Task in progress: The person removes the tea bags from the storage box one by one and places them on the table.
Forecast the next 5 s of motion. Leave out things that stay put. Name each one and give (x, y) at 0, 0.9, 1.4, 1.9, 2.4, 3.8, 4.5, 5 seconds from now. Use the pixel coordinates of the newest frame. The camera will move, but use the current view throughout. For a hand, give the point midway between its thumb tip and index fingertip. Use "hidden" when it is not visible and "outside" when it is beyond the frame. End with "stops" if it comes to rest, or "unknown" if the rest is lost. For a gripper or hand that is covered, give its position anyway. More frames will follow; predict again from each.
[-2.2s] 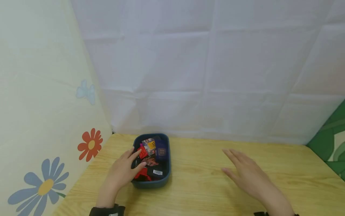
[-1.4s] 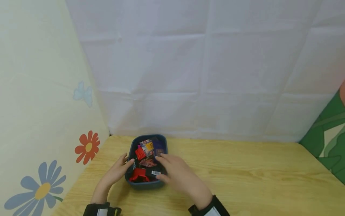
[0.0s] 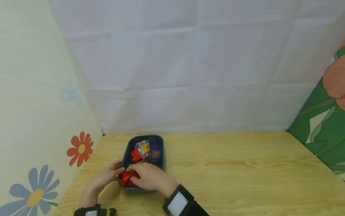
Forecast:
small red tea packet: (128, 178) (137, 163) (168, 143) (183, 145) (188, 148) stops
right hand: (135, 175) (143, 161) (175, 143) (190, 144) (196, 148) (176, 146) (156, 154) (156, 156)

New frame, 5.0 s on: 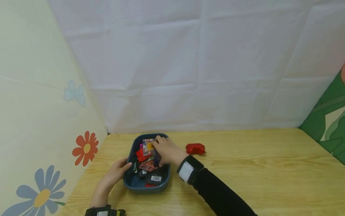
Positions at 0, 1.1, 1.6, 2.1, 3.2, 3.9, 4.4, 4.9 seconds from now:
dark blue tea packet: (157, 158) (156, 159) (165, 155) (183, 154) (219, 142) (216, 145) (219, 147) (220, 147)
right hand: (161, 155) (166, 158) (180, 160) (202, 156) (237, 144) (234, 147) (234, 156) (231, 149)

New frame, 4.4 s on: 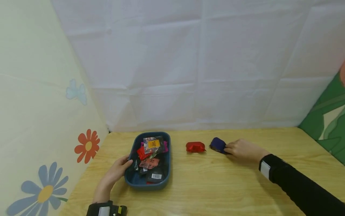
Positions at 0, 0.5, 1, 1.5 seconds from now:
right hand: (234, 154) (230, 147) (211, 137) (189, 136)

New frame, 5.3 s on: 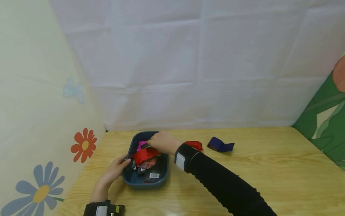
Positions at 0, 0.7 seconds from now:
black tea sachet with orange label: (151, 144) (163, 138)
right hand: (161, 145) (169, 139)

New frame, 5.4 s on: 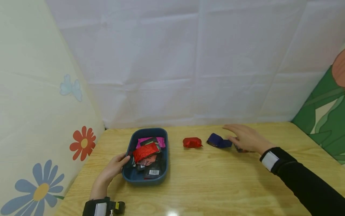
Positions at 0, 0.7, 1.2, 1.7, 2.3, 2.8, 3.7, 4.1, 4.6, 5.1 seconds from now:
long red tea packet: (146, 152) (146, 152) (146, 152) (146, 152) (142, 154) (142, 157) (141, 151) (150, 141) (176, 136) (205, 140)
right hand: (232, 133) (197, 134) (176, 140) (155, 151) (150, 155) (152, 157) (147, 152) (156, 142) (181, 136) (213, 140)

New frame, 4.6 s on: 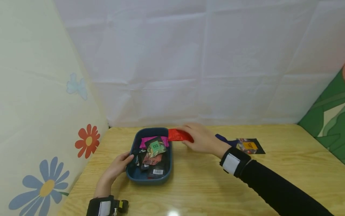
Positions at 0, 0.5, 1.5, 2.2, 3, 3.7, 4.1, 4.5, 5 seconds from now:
long red tea packet: (180, 136) (210, 141) (258, 133) (275, 142) (277, 145) (278, 145) (283, 146) stops
right hand: (185, 136) (217, 141) (267, 135) (286, 143) (287, 147) (287, 145) (278, 140) (257, 135) (228, 134)

